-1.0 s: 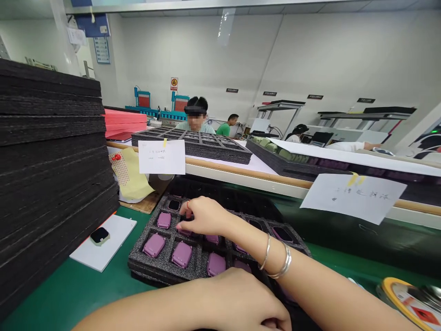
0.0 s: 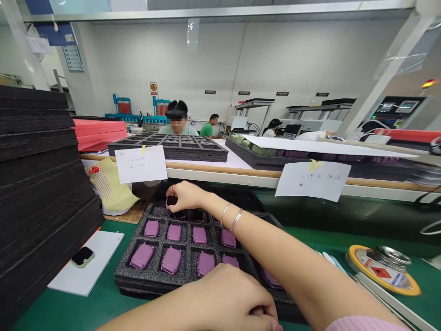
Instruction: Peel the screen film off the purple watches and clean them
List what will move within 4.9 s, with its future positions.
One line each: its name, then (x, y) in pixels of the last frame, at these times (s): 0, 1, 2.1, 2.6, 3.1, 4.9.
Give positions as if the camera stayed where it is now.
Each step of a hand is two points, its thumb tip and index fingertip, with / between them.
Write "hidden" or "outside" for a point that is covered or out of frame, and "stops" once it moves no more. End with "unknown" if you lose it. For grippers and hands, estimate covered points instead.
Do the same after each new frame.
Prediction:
stack of purple watches: (172, 200) (199, 212) (217, 213) (218, 215) (224, 219) hidden
left hand: (274, 329)/(272, 330) (282, 330)/(272, 328) outside (286, 308)/(276, 311) (281, 303)/(267, 293) unknown
right hand: (168, 208)/(167, 200) (198, 216)/(196, 210) (214, 217)/(215, 212) (215, 218)/(216, 213) (218, 226)/(222, 214) unknown

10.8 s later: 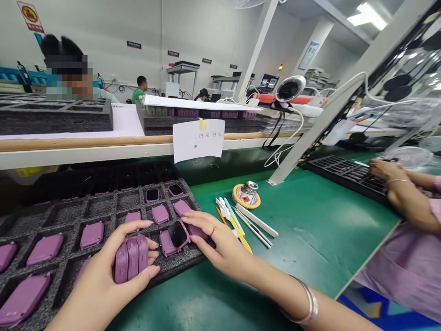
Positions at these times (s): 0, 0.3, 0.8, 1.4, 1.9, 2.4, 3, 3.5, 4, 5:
stack of purple watches: (132, 258) (130, 259) (112, 253) (127, 257) (134, 264) (131, 261) (132, 258) stops
purple watch: (177, 234) (172, 241) (150, 242) hidden hidden hidden hidden hidden hidden hidden
blue and yellow pen: (234, 217) (234, 217) (234, 217) (234, 215) (233, 214) (200, 213) (170, 210) (205, 254) (207, 254) (215, 253)
left hand: (159, 257)/(145, 226) (156, 262)/(145, 229) (138, 254)/(135, 222) (151, 263)/(134, 217) (159, 266)/(149, 241) (153, 268)/(146, 241) (154, 263)/(146, 241) stops
right hand: (195, 234)/(184, 217) (175, 259)/(172, 227) (149, 261)/(138, 223) (191, 216)/(185, 201) (234, 217)/(239, 217) (201, 219)/(189, 176) (155, 221)/(153, 234) (155, 260)/(149, 263) (153, 257)/(149, 262) (155, 256)/(149, 263)

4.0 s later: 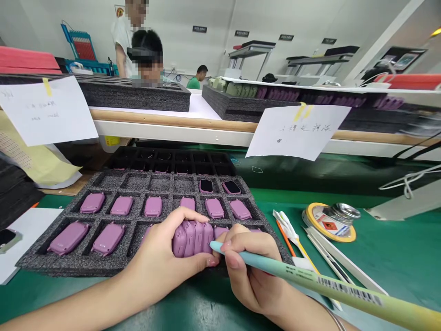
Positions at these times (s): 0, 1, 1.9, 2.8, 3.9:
blue and yellow pen: (324, 287) (325, 288) (358, 247) (282, 279) (282, 279)
orange stick: (286, 237) (286, 237) (286, 237) (301, 230) (265, 287)
right hand: (227, 251)/(225, 256) (221, 248)/(223, 256) (291, 205)/(283, 197) (291, 224)/(305, 234) (236, 257)/(232, 278)

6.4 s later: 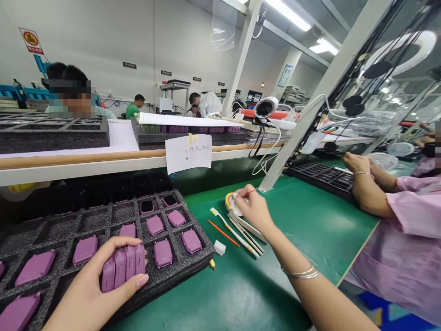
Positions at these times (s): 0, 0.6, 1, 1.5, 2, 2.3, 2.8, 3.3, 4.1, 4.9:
white cleaning cloth: (237, 204) (239, 196) (157, 263) (149, 267) (142, 243) (166, 246) (145, 252) (158, 272) (169, 243) (238, 188)
left hand: (148, 264)/(136, 243) (147, 273)/(140, 249) (147, 274)/(141, 249) (148, 273)/(142, 250) (148, 277)/(142, 253) (148, 276)/(142, 251) (148, 275)/(142, 252) (149, 273)/(142, 251) (148, 279)/(140, 253) (148, 268)/(138, 248)
right hand: (229, 197)/(231, 194) (234, 188)/(240, 195) (148, 258)/(149, 260) (142, 255)/(145, 263) (147, 243)/(148, 254) (158, 232)/(153, 231) (149, 249)/(150, 262) (151, 255)/(150, 264) (164, 224)/(163, 230) (234, 181)/(236, 184)

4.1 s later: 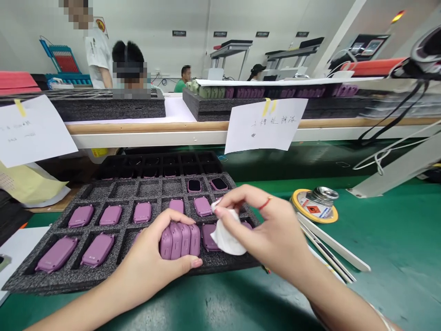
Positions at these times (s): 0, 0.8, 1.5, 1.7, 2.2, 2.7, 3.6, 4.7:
white cleaning cloth: (227, 231) (331, 181) (326, 193) (288, 203) (208, 240) (204, 250) (223, 230) (230, 226)
left hand: (197, 257)/(188, 229) (198, 246)/(186, 222) (196, 254)/(189, 226) (198, 254)/(189, 226) (199, 254)/(192, 227) (199, 253)/(191, 227) (198, 256)/(190, 226) (199, 258)/(190, 228)
right hand: (221, 207)/(221, 213) (325, 169)/(328, 174) (324, 185)/(330, 194) (278, 188)/(278, 194) (198, 227)/(197, 236) (201, 234)/(200, 246) (211, 207)/(212, 212) (219, 206)/(220, 212)

